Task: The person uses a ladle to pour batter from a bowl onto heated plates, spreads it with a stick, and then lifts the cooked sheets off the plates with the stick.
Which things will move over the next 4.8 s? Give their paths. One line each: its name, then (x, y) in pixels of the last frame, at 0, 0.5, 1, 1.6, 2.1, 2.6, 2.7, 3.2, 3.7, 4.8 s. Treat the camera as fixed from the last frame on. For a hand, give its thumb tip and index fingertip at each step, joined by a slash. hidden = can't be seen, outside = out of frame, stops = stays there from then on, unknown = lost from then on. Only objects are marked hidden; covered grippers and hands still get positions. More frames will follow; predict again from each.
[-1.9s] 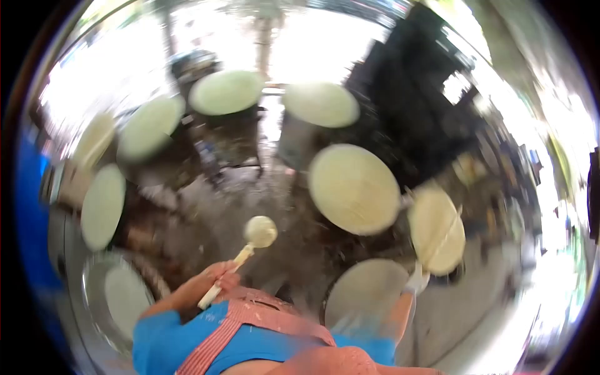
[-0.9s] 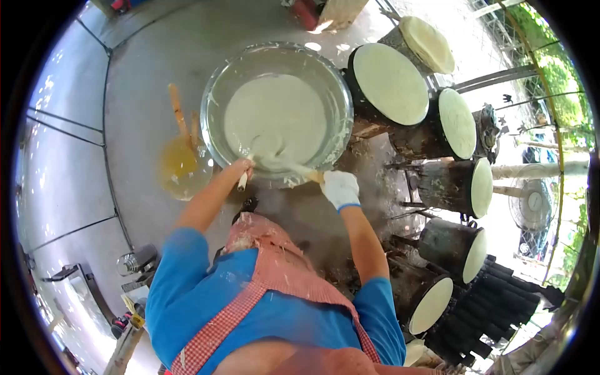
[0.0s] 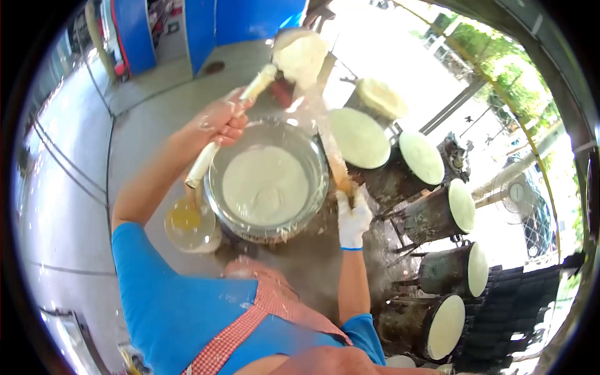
ladle with pale handle: (263, 80) (301, 131) (382, 327) outside outside (409, 350) (407, 350) (406, 342) (388, 323) (373, 306)
flat wooden spreading stick: (330, 145) (330, 201) (348, 358) outside outside outside outside outside outside outside
left hand: (247, 104)/(253, 103) (282, 142)/(273, 147) (379, 321)/(377, 329) outside (412, 370)/(423, 374) (399, 338)/(410, 344) (396, 336)/(408, 342) (391, 336)/(403, 336) (372, 325)/(382, 319) (356, 312)/(366, 301)
right hand: (341, 193)/(353, 184) (332, 249)/(332, 249) outside outside outside outside outside outside outside outside

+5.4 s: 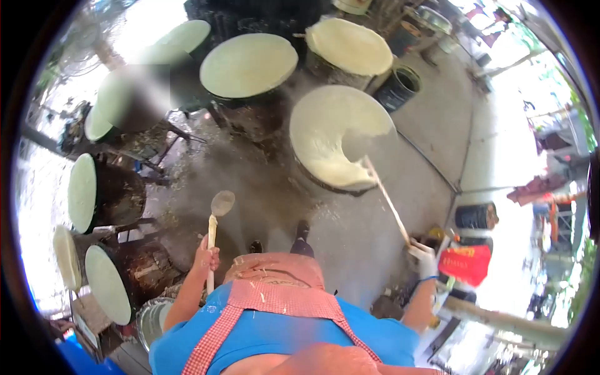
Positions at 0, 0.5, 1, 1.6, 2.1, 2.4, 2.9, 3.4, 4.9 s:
ladle with pale handle: (213, 225) (195, 230) (208, 240) (244, 230) (258, 232) (239, 226) (230, 218) (285, 152) (129, 218)
flat wooden spreading stick: (387, 200) (349, 207) (325, 197) (387, 179) (403, 131) (373, 172) (399, 148) (373, 179) (142, 134)
left hand: (216, 251)/(210, 233) (188, 260)/(192, 243) (200, 264)/(197, 271) (231, 252)/(225, 256) (246, 259)/(239, 265) (230, 244)/(224, 252) (221, 234)/(214, 243) (287, 165)/(280, 164) (135, 222)/(136, 225)
right hand: (411, 248)/(408, 243) (339, 237)/(345, 235) (325, 216)/(332, 213) (383, 204)/(384, 202) (402, 166)/(401, 167) (379, 196)/(378, 193) (394, 181)/(396, 181) (381, 212)/(385, 210) (175, 138)/(180, 135)

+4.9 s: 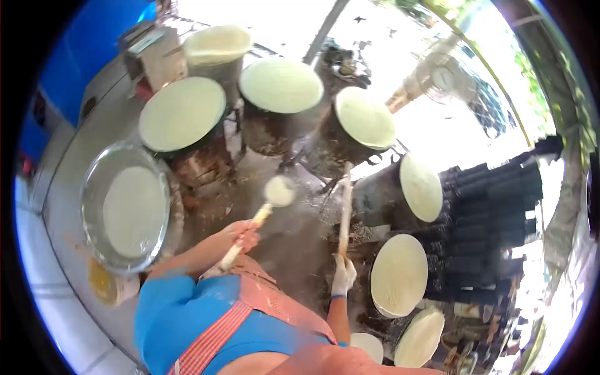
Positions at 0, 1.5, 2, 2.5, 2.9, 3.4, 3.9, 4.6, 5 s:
ladle with pale handle: (262, 214) (297, 154) (246, 173) (214, 179) (209, 142) (184, 143) (141, 235) (115, 224) hidden
flat wooden spreading stick: (346, 210) (409, 85) (331, 37) outside (263, 4) (236, 23) (141, 181) (144, 198) (65, 130)
thin round cooked sheet: (365, 117) (386, 90) (381, 69) (225, 11) (217, 33) (216, 44) stops
left hand: (259, 224)/(256, 226) (291, 165)/(302, 159) (247, 179)/(253, 172) (217, 186)/(220, 176) (215, 152)/(215, 143) (190, 145)/(195, 143) (145, 238)/(150, 241) (115, 224)/(122, 231) unknown
right hand: (341, 257)/(343, 256) (415, 94)/(415, 93) (360, 37)/(360, 37) outside (246, 26)/(246, 28) (239, 38)/(245, 38) (151, 162)/(155, 153) (161, 190)/(168, 182) (108, 122)/(109, 117)

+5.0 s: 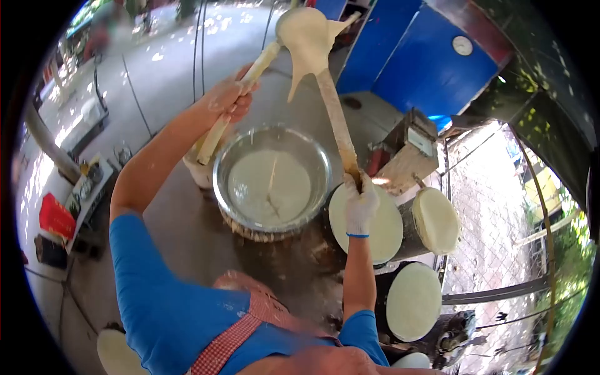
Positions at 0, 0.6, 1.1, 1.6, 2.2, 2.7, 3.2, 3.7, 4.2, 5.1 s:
ladle with pale handle: (267, 56) (329, 196) outside outside (415, 361) (406, 347) (393, 352) (368, 352) (362, 349) (343, 331)
flat wooden spreading stick: (336, 120) (343, 254) outside outside outside outside outside outside outside outside
left hand: (257, 85)/(264, 72) (303, 212)/(309, 209) (396, 374)/outside outside (401, 358)/(413, 357) (393, 339)/(407, 343) (375, 356)/(389, 350) (352, 357)/(364, 348) (346, 357)/(356, 346) (328, 340)/(337, 326)
right hand: (350, 176)/(354, 173) (334, 298)/(334, 295) outside outside outside outside outside outside outside outside

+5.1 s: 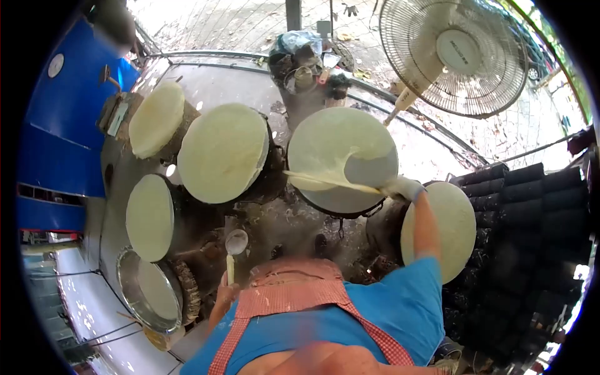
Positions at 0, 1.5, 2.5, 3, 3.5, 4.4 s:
ladle with pale handle: (231, 262) (223, 268) (249, 261) (235, 252) (270, 196) (246, 241)
flat wooden spreading stick: (336, 183) (364, 205) (358, 181) (380, 196) (364, 211) (293, 208)
left hand: (234, 284)/(226, 268) (212, 289)/(209, 296) (239, 276)/(235, 285) (226, 269)/(219, 275) (265, 208)/(260, 214) (243, 248)/(252, 247)
right hand: (385, 193)/(388, 196) (356, 237)/(357, 237) (360, 209)/(363, 206) (376, 222)/(375, 219) (367, 235)/(372, 232) (308, 255)/(319, 247)

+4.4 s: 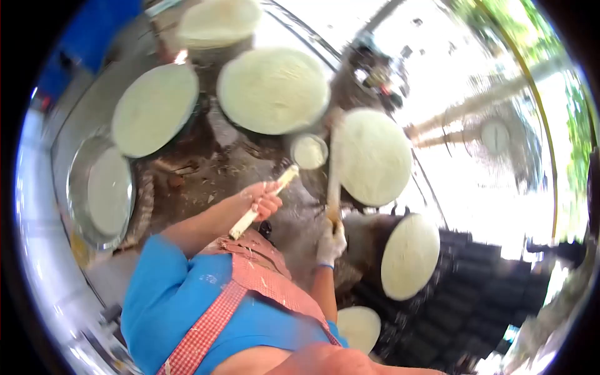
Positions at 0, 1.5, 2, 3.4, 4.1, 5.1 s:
ladle with pale handle: (286, 178) (187, 242) (167, 234) (120, 199) (118, 228) (49, 243)
flat wooden spreading stick: (335, 173) (222, 112) outside (203, 14) (107, 206) (94, 204)
thin round cooked sheet: (273, 90) (273, 90) (285, 37) (218, 22) stops
left hand: (278, 184)/(289, 188) (186, 251)/(189, 250) (167, 243)/(170, 242) (125, 210)/(125, 197) (121, 223)/(123, 226) (52, 248)/(52, 253)
right hand: (329, 220)/(337, 218) (283, 94)/(281, 88) (311, 14)/(318, 15) (214, 31)/(221, 32) (110, 195)/(115, 184) (108, 209)/(116, 206)

